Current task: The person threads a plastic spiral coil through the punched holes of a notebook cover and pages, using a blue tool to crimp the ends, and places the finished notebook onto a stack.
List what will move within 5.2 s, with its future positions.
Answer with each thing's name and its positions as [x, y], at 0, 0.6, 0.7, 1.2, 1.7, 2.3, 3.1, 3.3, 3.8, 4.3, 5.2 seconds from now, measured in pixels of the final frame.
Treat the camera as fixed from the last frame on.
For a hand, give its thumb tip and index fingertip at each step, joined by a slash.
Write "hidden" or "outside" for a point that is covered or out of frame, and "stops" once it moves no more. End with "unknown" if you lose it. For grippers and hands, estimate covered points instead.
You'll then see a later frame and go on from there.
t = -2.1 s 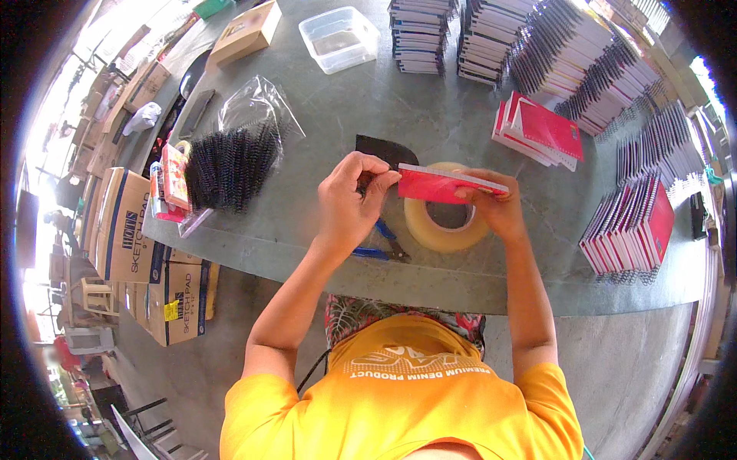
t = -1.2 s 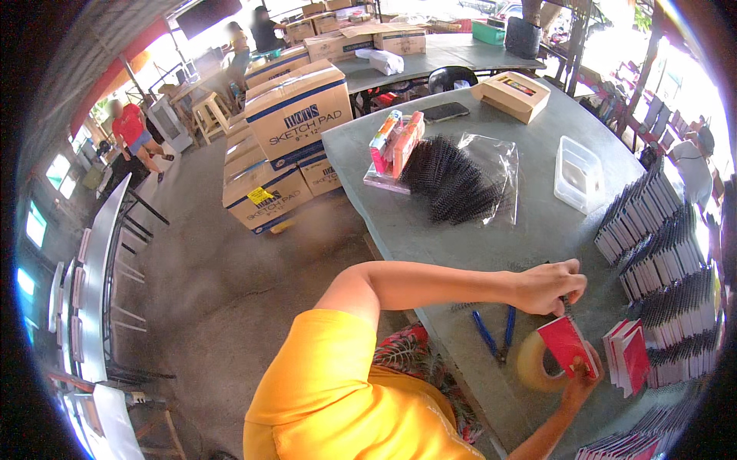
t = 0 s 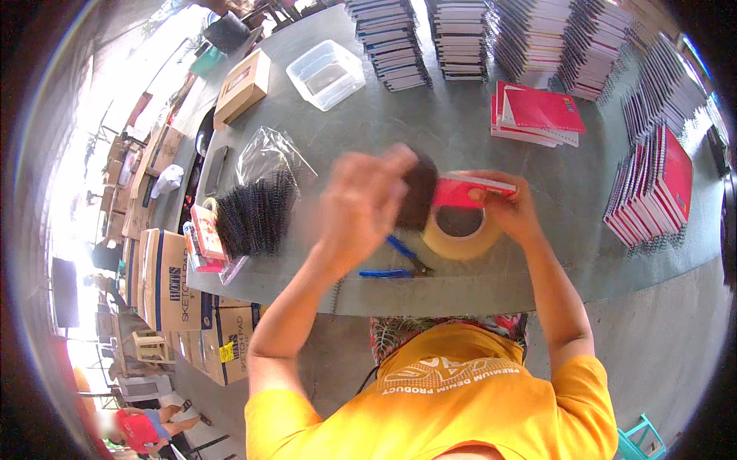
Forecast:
red notebook: [470, 191] [472, 191] [469, 193] [474, 194] [445, 186] [420, 173] [627, 140] [578, 182] [668, 171] [679, 174] [679, 174]
red notebook: [544, 109] [544, 109] [544, 109] [544, 109] [544, 109] [544, 109] [544, 109] [544, 109] [544, 109] [544, 109] [457, 191]
black spiral coil: hidden [450, 175] [450, 177] [465, 188] [437, 175] [423, 162] [646, 105] [581, 157] [682, 191] [664, 168] [664, 168]
black rubber pad: [412, 190] [419, 186] [411, 170] [443, 187] [339, 153] [355, 173] stops
left hand: [392, 181]/[390, 153] [404, 164]/[407, 138] [413, 171]/[419, 144] [430, 172]/[443, 147] [322, 130]/[317, 119] [488, 192]/[500, 176] [437, 159]/[401, 97] [558, 180]/[547, 123] [656, 220]/[672, 190] [634, 211]/[652, 189] [349, 234]/[345, 222]
right hand: [468, 195]/[462, 178] [463, 196]/[456, 180] [461, 199]/[454, 182] [458, 200]/[449, 181] [455, 196]/[450, 177] [462, 194]/[462, 184] [628, 168]/[626, 135] [581, 207]/[592, 167] [690, 215]/[687, 194] [673, 214]/[689, 189] [474, 192]/[473, 179]

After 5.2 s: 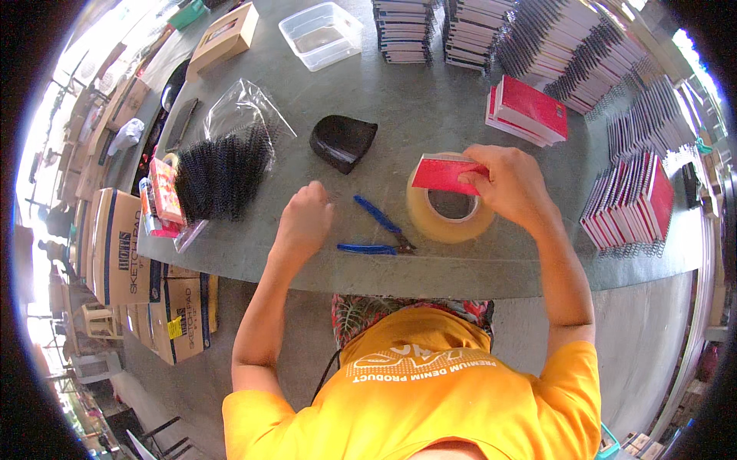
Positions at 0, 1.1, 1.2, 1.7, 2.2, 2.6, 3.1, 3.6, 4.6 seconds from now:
red notebook: [449, 175] [471, 187] [471, 186] [474, 183] [470, 179] [455, 171] [456, 165] [456, 181] [459, 165]
black spiral coil: hidden [416, 180] [417, 180] [402, 176] [393, 151] [417, 155] [426, 138] hidden hidden
black rubber pad: [342, 141] [342, 141] [342, 141] [342, 141] [243, 60] [374, 137] [381, 143] [396, 175] [322, 140]
left hand: [324, 206]/[321, 193] [409, 178]/[407, 170] [408, 172]/[406, 163] [396, 172]/[392, 150] [213, 47]/[196, 50] [377, 137]/[382, 114] [363, 133]/[358, 92] [385, 159]/[397, 134] [388, 152]/[393, 138]
right hand: [466, 178]/[467, 165] [428, 186]/[431, 176] [427, 188]/[429, 177] [432, 177]/[430, 161] [489, 175]/[488, 165] [461, 174]/[464, 164] [463, 173]/[461, 160] [458, 181]/[460, 168] [423, 167]/[423, 152]

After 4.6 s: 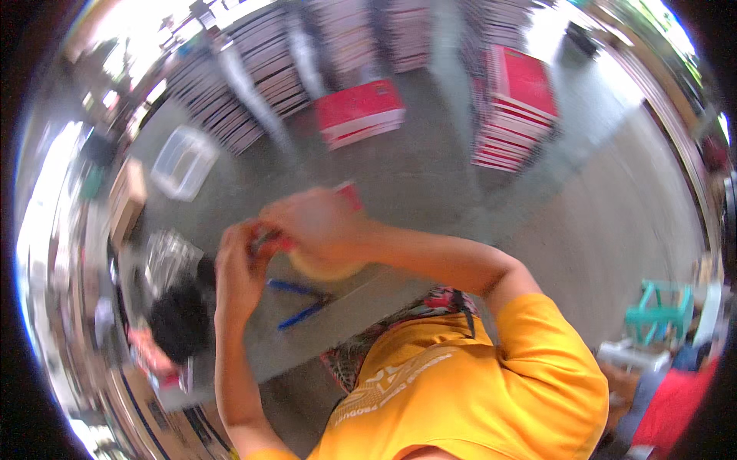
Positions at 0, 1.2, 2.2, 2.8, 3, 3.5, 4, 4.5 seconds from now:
red notebook: [317, 219] [319, 212] [332, 210] [336, 208] [337, 209] [324, 214] stops
black spiral coil: hidden [252, 240] [234, 232] [250, 229] [255, 228] [268, 225] [282, 233] [273, 236]
black rubber pad: [208, 271] [156, 287] [292, 257] [254, 230] [286, 245] [269, 305] [266, 319] [266, 319]
left hand: [262, 246]/[258, 233] [125, 282]/[109, 291] [275, 236]/[272, 218] [234, 213]/[214, 200] [274, 229]/[265, 206] [258, 284]/[250, 276] [278, 248]/[273, 233] [273, 244]/[263, 233]
right hand: [290, 242]/[282, 230] [328, 212]/[319, 201] [329, 215]/[320, 206] [335, 213]/[327, 205] [333, 213]/[325, 203] [331, 212]/[324, 197] [334, 221]/[325, 208] [337, 216]/[327, 202]

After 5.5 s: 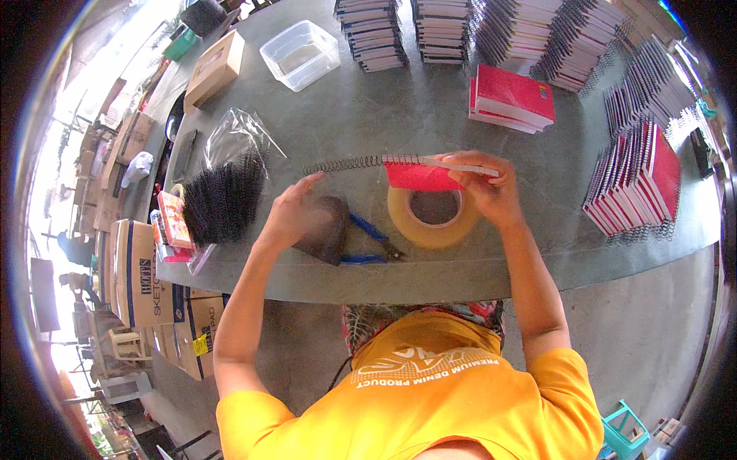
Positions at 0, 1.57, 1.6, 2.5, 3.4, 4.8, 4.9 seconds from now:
red notebook: [435, 174] [438, 178] [438, 179] [433, 183] [427, 185] [455, 177] [460, 178]
black spiral coil: [362, 162] [384, 164] [391, 170] [379, 175] [366, 152] hidden hidden
black rubber pad: [324, 228] [301, 208] [301, 208] [301, 208] [301, 208] [389, 149] [413, 182]
blue-handled pliers: [371, 245] [371, 245] [371, 245] [381, 249] [395, 179] [392, 226] [392, 226]
left hand: [324, 210]/[319, 183] [367, 217]/[379, 204] [369, 200]/[383, 186] [359, 258]/[383, 225] [383, 197]/[358, 185] [379, 153]/[379, 119] [392, 165]/[398, 134]
right hand: [449, 174]/[441, 160] [433, 178]/[420, 158] [432, 179]/[418, 161] [420, 178]/[428, 168] [419, 176]/[421, 163] [451, 188]/[451, 168] [450, 186]/[448, 167]

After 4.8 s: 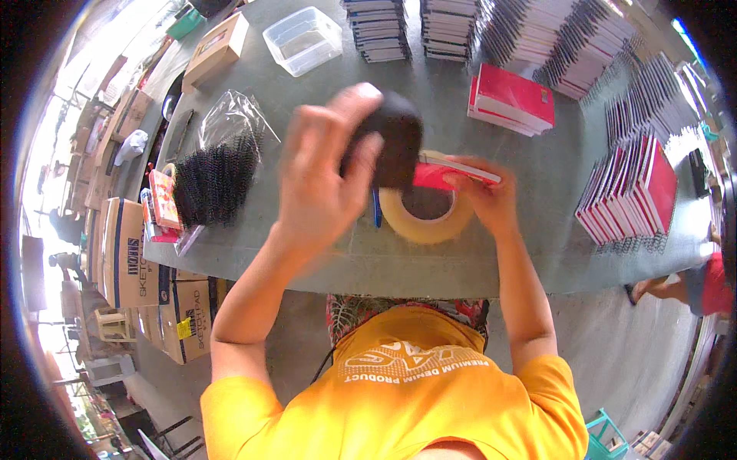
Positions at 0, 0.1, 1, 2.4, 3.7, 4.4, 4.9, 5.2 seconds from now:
black spiral coil: hidden hidden hidden [404, 139] [430, 164] [434, 167] stops
black rubber pad: [386, 140] [407, 176] [404, 170] [438, 204] [306, 201] stops
left hand: [375, 144]/[378, 109] [387, 157]/[396, 126] [397, 140]/[402, 113] [429, 184]/[445, 163] [405, 179]/[415, 155] [422, 182]/[422, 163] [428, 185]/[418, 177] [428, 194]/[423, 171]
right hand: [445, 186]/[446, 166] [444, 184]/[443, 164] [443, 188]/[443, 169] [448, 186]/[443, 165] [458, 179]/[461, 165] [442, 188]/[450, 167] [463, 184]/[467, 168] [454, 182]/[458, 168]

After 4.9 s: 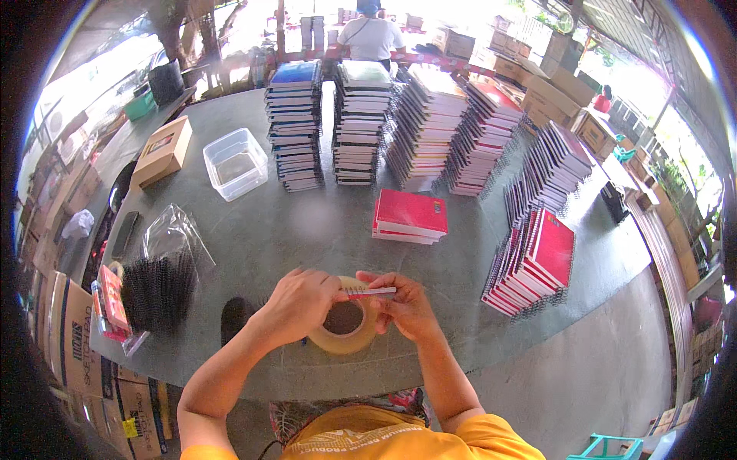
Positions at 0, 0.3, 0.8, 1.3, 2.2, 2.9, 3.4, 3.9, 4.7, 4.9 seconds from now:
red notebook: [351, 293] [354, 294] [356, 296] [350, 290] [349, 292] [348, 287] [322, 284] [387, 266] [554, 237] [555, 246]
black spiral coil: [341, 290] [342, 290] [348, 290] [339, 286] hidden [327, 270] [316, 275] [381, 253] [529, 231] [533, 235]
left hand: [338, 302]/[329, 296] [340, 308]/[333, 291] [347, 298]/[342, 282] [342, 294]/[337, 281] [349, 291]/[359, 265] [350, 285]/[356, 270] [379, 293]/[385, 281] [342, 276]/[348, 258] [276, 322]/[274, 316] [280, 334]/[270, 326]
right hand: [369, 296]/[371, 283] [361, 296]/[363, 283] [368, 295]/[367, 283] [373, 287]/[364, 276] [371, 294]/[364, 281] [367, 286]/[363, 283] [368, 292]/[362, 287] [422, 283]/[416, 259] [508, 244]/[520, 225] [401, 213]/[409, 191]

